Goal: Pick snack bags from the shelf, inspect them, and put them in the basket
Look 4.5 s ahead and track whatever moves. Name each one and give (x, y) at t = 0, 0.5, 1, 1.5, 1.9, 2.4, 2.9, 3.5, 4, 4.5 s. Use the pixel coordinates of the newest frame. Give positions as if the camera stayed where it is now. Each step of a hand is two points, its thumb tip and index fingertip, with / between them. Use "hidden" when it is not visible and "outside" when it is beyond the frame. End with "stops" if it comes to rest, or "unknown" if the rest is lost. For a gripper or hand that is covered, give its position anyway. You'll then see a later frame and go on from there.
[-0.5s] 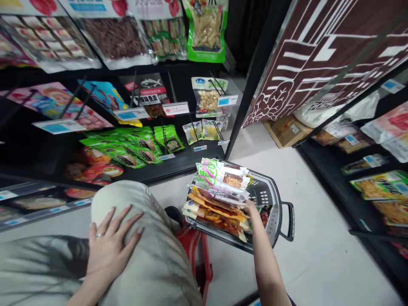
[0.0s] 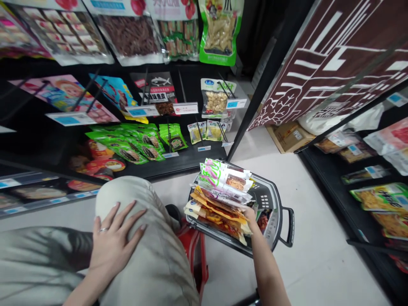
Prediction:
gray and dark red snack packet: (268, 223) (268, 223) (268, 223) (268, 223) (268, 223) (266, 212) (265, 201) (258, 194) (255, 197) (261, 207)

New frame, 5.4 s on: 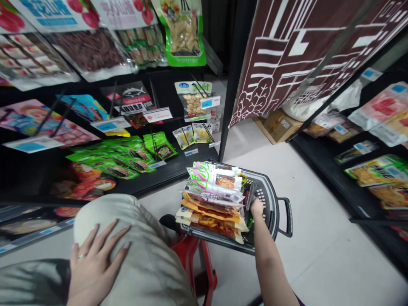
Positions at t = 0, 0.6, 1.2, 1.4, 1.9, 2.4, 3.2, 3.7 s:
gray and dark red snack packet: (249, 198) (252, 200) (250, 196) (250, 196) (248, 193) (251, 198) (246, 190) (250, 201)
left hand: (122, 243)/(129, 228) (123, 243)/(129, 228) (122, 244)/(130, 228) (123, 242)/(130, 226) (124, 241)/(128, 228) (130, 238)/(133, 226) stops
right hand: (254, 201)/(255, 201) (251, 211)/(253, 215) (252, 201)/(252, 203) (252, 201)/(252, 203) (246, 202)/(249, 204) (241, 209)/(244, 209) (244, 197)/(245, 197) (253, 220)/(253, 221)

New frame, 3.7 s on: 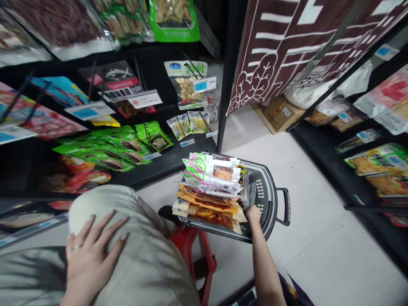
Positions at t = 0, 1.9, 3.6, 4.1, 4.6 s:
gray plastic shopping basket: (229, 198) (228, 197) hidden (215, 194) (215, 194)
left hand: (121, 234)/(125, 221) (109, 279)/(120, 251) (143, 250)/(157, 225) (139, 255)/(153, 230) (140, 250)/(153, 220)
right hand: (252, 210)/(252, 211) (222, 230)/(224, 223) unknown

